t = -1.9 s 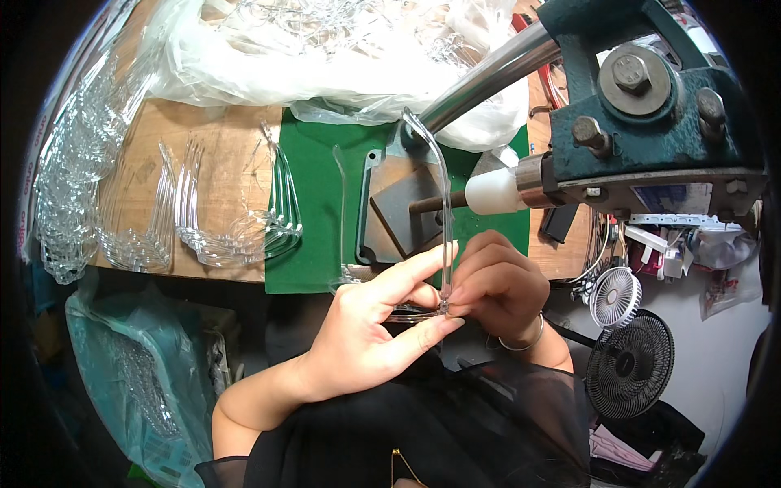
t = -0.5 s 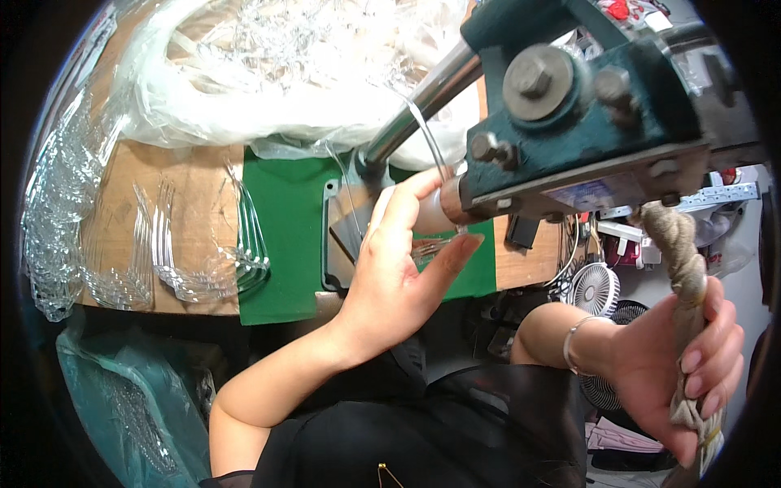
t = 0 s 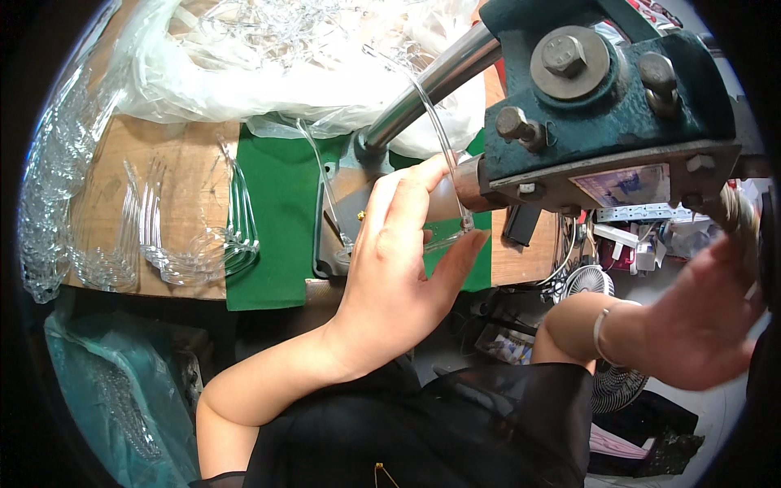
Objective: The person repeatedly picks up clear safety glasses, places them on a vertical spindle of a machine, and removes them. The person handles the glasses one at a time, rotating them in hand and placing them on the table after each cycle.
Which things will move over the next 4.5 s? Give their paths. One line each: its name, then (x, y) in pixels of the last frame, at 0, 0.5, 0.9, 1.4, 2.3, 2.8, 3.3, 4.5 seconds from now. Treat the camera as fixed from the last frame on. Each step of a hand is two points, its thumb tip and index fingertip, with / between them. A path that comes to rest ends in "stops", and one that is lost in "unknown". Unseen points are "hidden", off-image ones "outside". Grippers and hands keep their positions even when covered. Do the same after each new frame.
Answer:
clear glasses frame: (437, 239) (237, 197) hidden hidden hidden hidden hidden hidden
stack of clear glasses frames: (198, 254) (198, 254) (221, 243) (123, 236) (107, 233) stops
clear glasses frame: hidden hidden hidden hidden (239, 145) (252, 224) (270, 193) (347, 272)
left hand: (454, 240)/(443, 160) (263, 231)/(255, 220) (220, 264)/(211, 236) (108, 241)/(112, 211) (222, 151)/(286, 52) (163, 200)/(162, 209) (244, 227)/(276, 164) (410, 353)/(403, 263)

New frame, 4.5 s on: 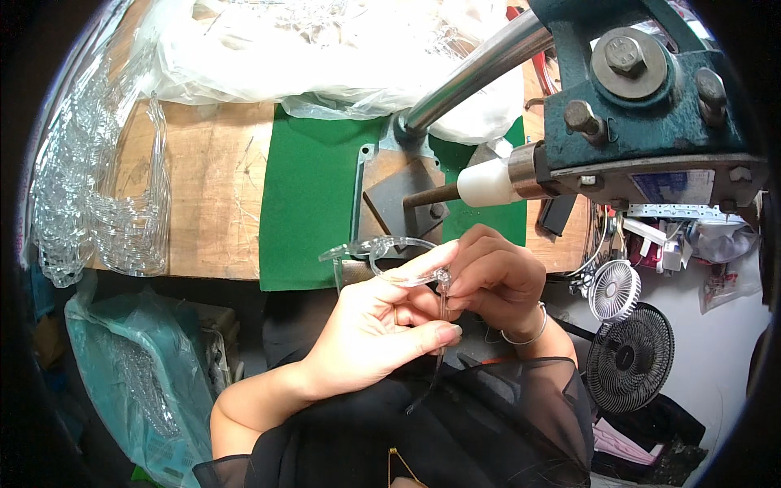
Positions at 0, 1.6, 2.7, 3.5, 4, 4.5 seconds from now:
clear glasses frame: (384, 254) (460, 161) (335, 180) (372, 257) (391, 300) (400, 304)
left hand: (446, 337)/(440, 246) (514, 225)/(469, 141) (399, 291)/(396, 217) (326, 225)/(354, 230) (437, 308)/(429, 231) (440, 326)/(438, 242)

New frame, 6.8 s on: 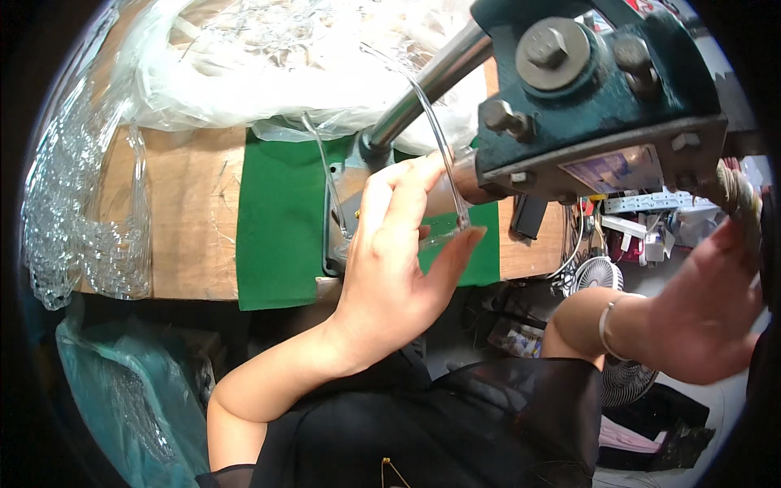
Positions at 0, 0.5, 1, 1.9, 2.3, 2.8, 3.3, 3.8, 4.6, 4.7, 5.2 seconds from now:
clear glasses frame: (433, 237) (196, 246) (210, 254) stops
clear glasses frame: hidden hidden hidden (302, 175) (344, 239) (356, 255) (354, 250) (395, 179) (376, 171) (377, 170) (327, 179)
left hand: (452, 231)/(443, 166) (261, 227)/(251, 212) (314, 31)/(313, 23) (208, 203)/(270, 166) (418, 325)/(409, 233) (418, 344)/(408, 255) (422, 341)/(418, 255) (469, 240)/(430, 153) (453, 256)/(431, 164) (452, 258)/(433, 165) (392, 297)/(406, 264)

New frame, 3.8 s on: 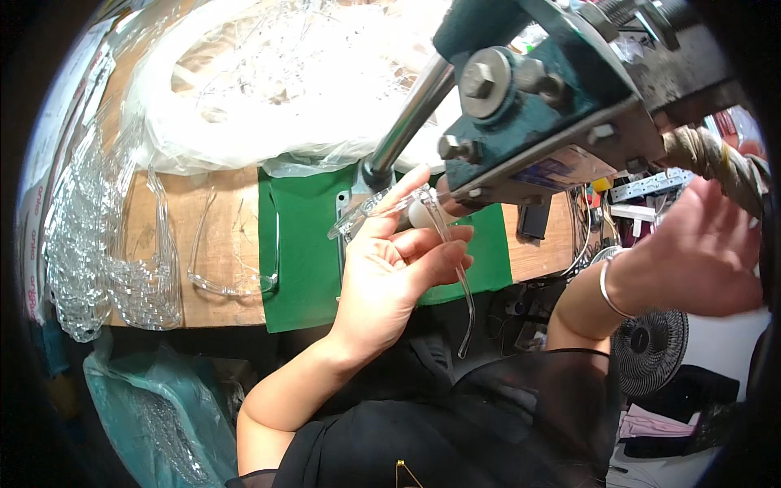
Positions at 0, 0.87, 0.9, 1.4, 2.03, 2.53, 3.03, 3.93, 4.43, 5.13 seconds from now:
clear glasses frame: (388, 205) (384, 201) (382, 201) (340, 216) (378, 283) (375, 316) (361, 323) (378, 284) (417, 248) (323, 291)
cloth-wrapped press lever: (720, 161) (726, 170) (730, 175) (730, 175) (730, 175) (730, 175) (730, 175) (730, 175) (686, 260) (716, 162)
left hand: (460, 252)/(419, 176) (449, 268)/(419, 187) (449, 269)/(420, 187) (392, 310)/(401, 280) (365, 277)/(377, 277) (421, 322)/(401, 252) (421, 328)/(398, 255) (444, 272)/(415, 204) (466, 231)/(436, 177) (419, 295)/(391, 229)

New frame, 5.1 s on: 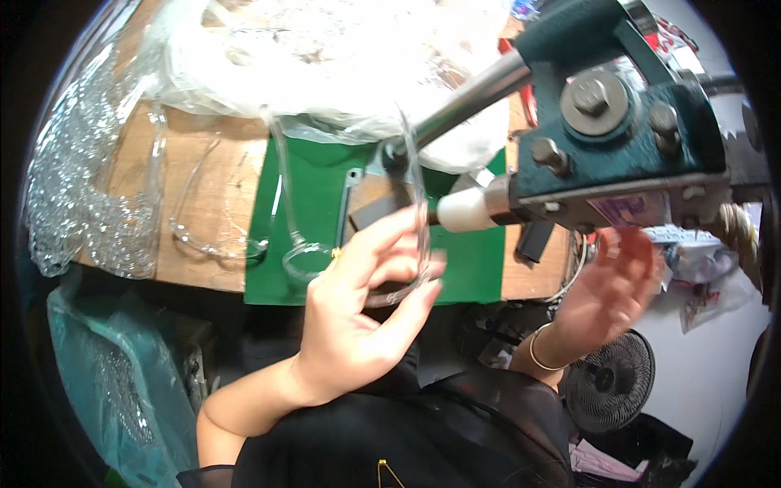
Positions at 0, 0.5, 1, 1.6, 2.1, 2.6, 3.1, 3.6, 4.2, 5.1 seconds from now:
clear glasses frame: (348, 271) (197, 368) (209, 255) (222, 262) stops
clear glasses frame: hidden hidden hidden hidden (216, 229) (307, 171) (348, 247) (361, 269) (372, 270) (444, 187)
cloth-wrapped press lever: (740, 234) (740, 234) (740, 234) (740, 234) (740, 234) (740, 234) (740, 234) hidden hidden (669, 320)
left hand: (430, 293)/(415, 217) (267, 343)/(246, 317) (274, 234)/(255, 199) (267, 62)/(281, 49) (207, 158)/(209, 137) (263, 251)/(300, 165) (415, 322)/(406, 238) (419, 349)/(414, 266) (424, 355)/(425, 265) (492, 229)/(465, 184)
right hand: (622, 303)/(655, 245) (506, 239)/(503, 230) (488, 234)/(487, 230) (460, 265)/(461, 260) (465, 249)/(472, 230) (454, 239)/(457, 238) (458, 238)/(461, 240) (415, 316)/(424, 307) (424, 320)/(436, 303) (655, 479)/(682, 414)

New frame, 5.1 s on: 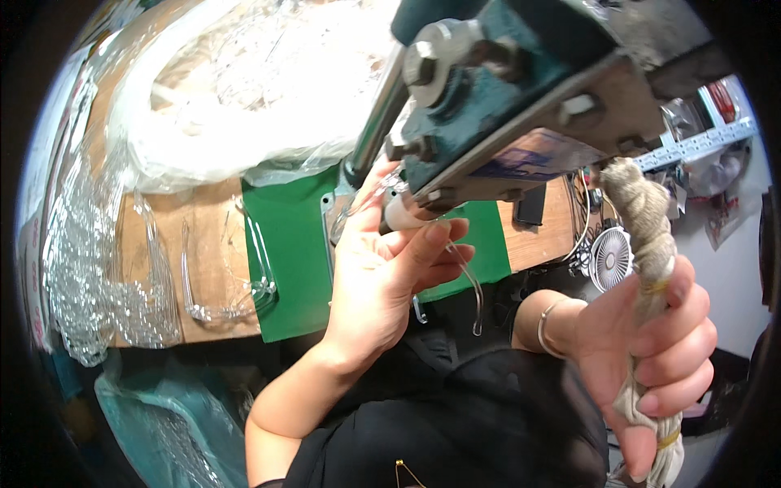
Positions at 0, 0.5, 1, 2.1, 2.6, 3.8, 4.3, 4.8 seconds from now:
clear glasses frame: (384, 195) (334, 208) (287, 230) (362, 316) (365, 329) (406, 246) (412, 243) (330, 333)
cloth-wrapped press lever: (653, 268) (723, 131) (708, 121) (708, 121) hidden hidden (679, 251) hidden
left hand: (438, 221)/(410, 183) (427, 261)/(394, 185) (378, 322)/(380, 276) (409, 320)/(385, 255) (409, 332)/(387, 265) (442, 236)/(410, 177) (450, 230)/(412, 170) (376, 333)/(355, 301)
right hand: (676, 454)/(699, 374) (723, 264)/(728, 158) (449, 230)/(452, 228) (443, 226)/(447, 226) (401, 314)/(406, 303) unknown

